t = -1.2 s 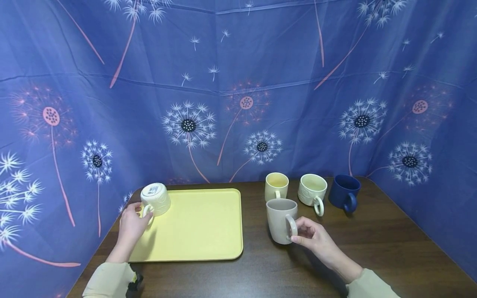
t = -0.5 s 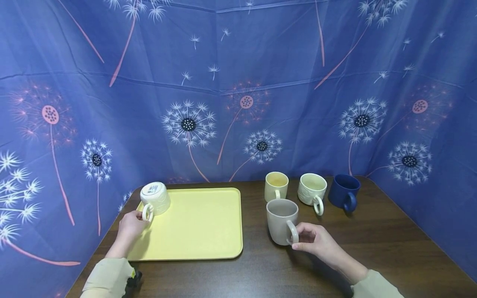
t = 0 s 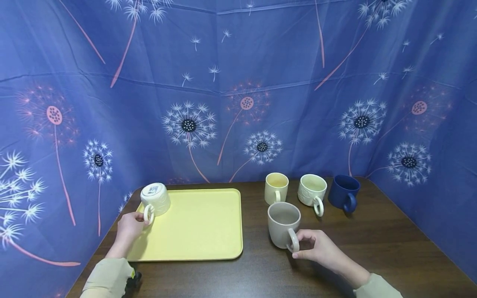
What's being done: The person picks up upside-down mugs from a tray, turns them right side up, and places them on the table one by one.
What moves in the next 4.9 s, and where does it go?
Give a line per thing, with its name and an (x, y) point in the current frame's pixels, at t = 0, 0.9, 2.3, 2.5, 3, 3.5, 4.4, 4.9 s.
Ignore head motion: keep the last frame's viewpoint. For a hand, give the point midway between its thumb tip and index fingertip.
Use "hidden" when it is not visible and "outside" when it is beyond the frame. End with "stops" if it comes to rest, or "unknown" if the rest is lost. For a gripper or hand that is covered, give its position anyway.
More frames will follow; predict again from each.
white embossed mug: (155, 199) (160, 199) (176, 206) (179, 205) (186, 207) (193, 208) (214, 219) (230, 225)
left hand: (148, 223) (157, 214) (171, 211) (173, 210) (181, 210) (188, 212) (208, 221) (221, 227)
right hand: (298, 253) (298, 257) (303, 252) (304, 250) (307, 242) (304, 227) (291, 216) (280, 218)

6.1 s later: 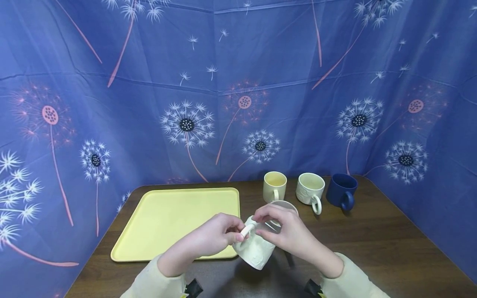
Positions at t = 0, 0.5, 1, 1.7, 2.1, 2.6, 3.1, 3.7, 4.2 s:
white embossed mug: (255, 244) (260, 250) (262, 254) (268, 251) (269, 248) (269, 246) (267, 246) (261, 245) (252, 245)
left hand: (249, 242) (255, 245) (258, 245) (258, 230) (259, 228) (261, 226) stops
right hand: (260, 228) (259, 235) (261, 238) (273, 230) (275, 227) (277, 225) (280, 227) (280, 230) (277, 233)

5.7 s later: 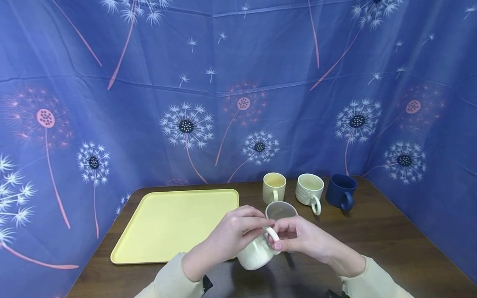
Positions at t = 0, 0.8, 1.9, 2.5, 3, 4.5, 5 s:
white embossed mug: (256, 246) (257, 227) (289, 203) (313, 199) (325, 206) (322, 223) (323, 223)
left hand: (275, 229) (269, 223) (234, 220) (215, 229) (206, 233) (202, 232) (202, 234)
right hand: (277, 248) (283, 249) (314, 237) (335, 233) (344, 239) (342, 255) (345, 259)

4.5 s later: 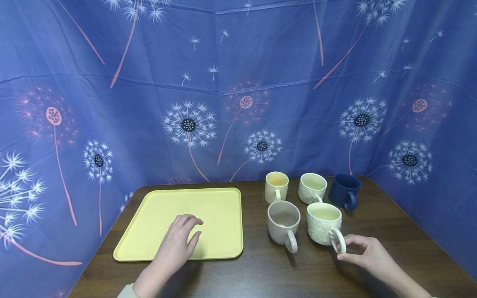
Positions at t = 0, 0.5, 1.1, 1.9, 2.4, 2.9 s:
left hand: (204, 231) (204, 233) (202, 234) (211, 234) (227, 234) (231, 242)
right hand: (344, 256) (348, 260) (353, 266) (336, 231) (303, 233) unknown

